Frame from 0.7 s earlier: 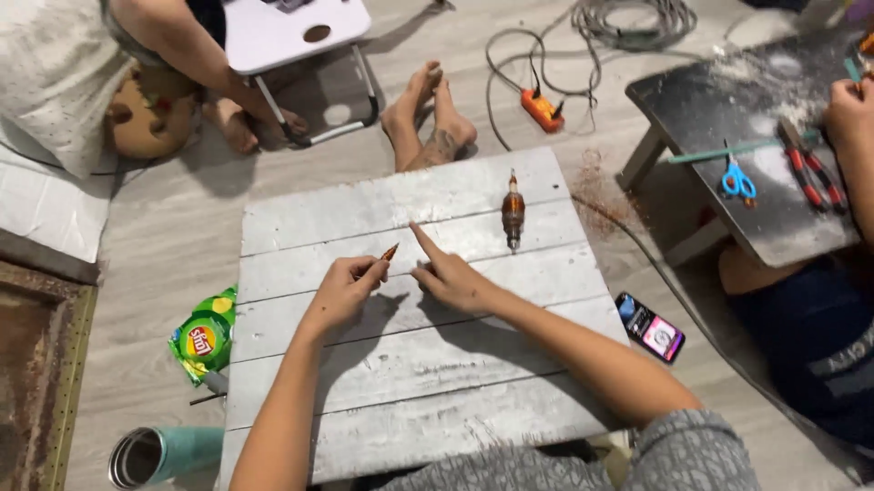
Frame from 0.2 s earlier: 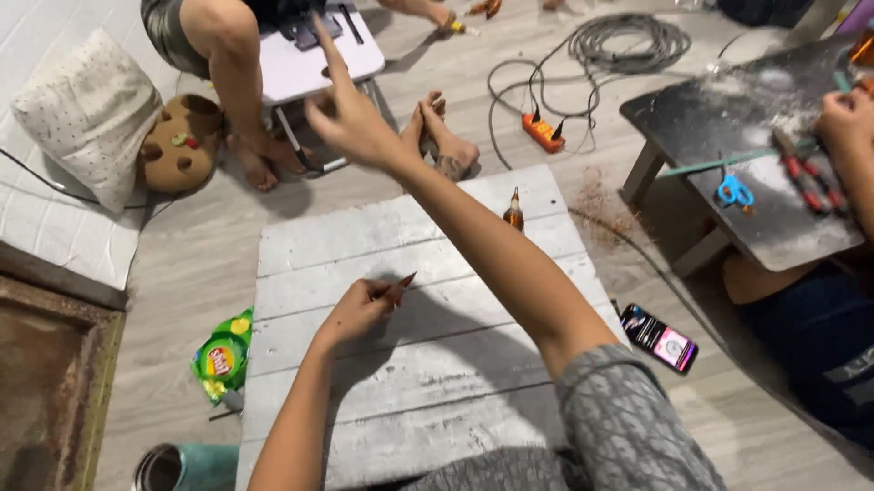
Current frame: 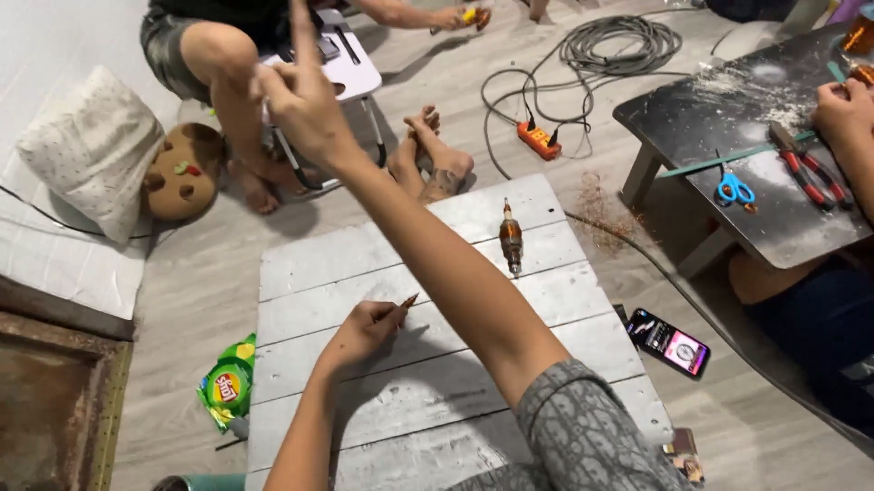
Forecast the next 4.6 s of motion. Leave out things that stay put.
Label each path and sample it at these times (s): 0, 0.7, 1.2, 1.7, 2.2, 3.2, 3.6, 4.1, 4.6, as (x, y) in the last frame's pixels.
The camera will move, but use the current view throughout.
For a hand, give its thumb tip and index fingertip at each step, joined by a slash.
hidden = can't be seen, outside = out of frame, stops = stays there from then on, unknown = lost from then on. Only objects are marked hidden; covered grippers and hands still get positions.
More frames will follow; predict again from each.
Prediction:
small pointed stick wound with copper wire: (407, 304) (411, 301) (395, 282) (393, 281) (400, 297) (432, 332) (419, 332) (406, 301) hidden
left hand: (402, 312)/(398, 335) (404, 312)/(404, 330) (390, 291)/(399, 313) (382, 312)/(378, 325) (395, 307)/(401, 328) (422, 338)/(429, 354) (407, 341)/(410, 361) (402, 308)/(402, 333) (392, 301)/(395, 324)
right hand: (258, 77)/(277, 19) (281, 99)/(294, 101) (416, 317)/(407, 258) (382, 356)/(358, 254) (418, 314)/(405, 313) (439, 311)/(432, 309) (437, 317)/(424, 317) (428, 317)/(420, 317) (264, 310)/(252, 181)

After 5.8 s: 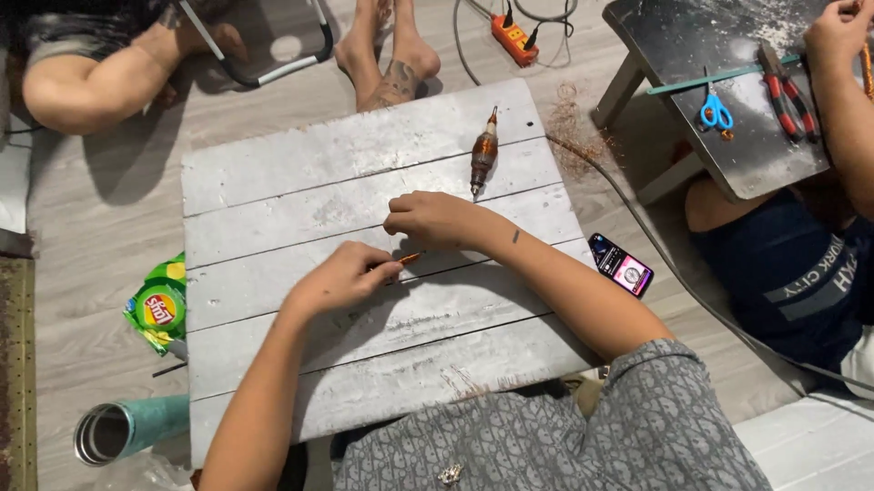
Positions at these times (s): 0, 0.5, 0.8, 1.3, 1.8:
small pointed stick wound with copper wire: (407, 259) (396, 236) (401, 249) (408, 270) (356, 258)
motor armature with copper windings: (483, 154) (481, 159) (469, 170) stops
left hand: (390, 262)/(393, 279) (388, 250)/(391, 270) (385, 255)/(388, 267) (392, 277)/(391, 294) (347, 276)/(340, 299)
right hand: (397, 225)/(392, 228) (400, 233)/(395, 239) (409, 232)/(404, 238) (396, 230)/(396, 234) (382, 255)/(370, 256)

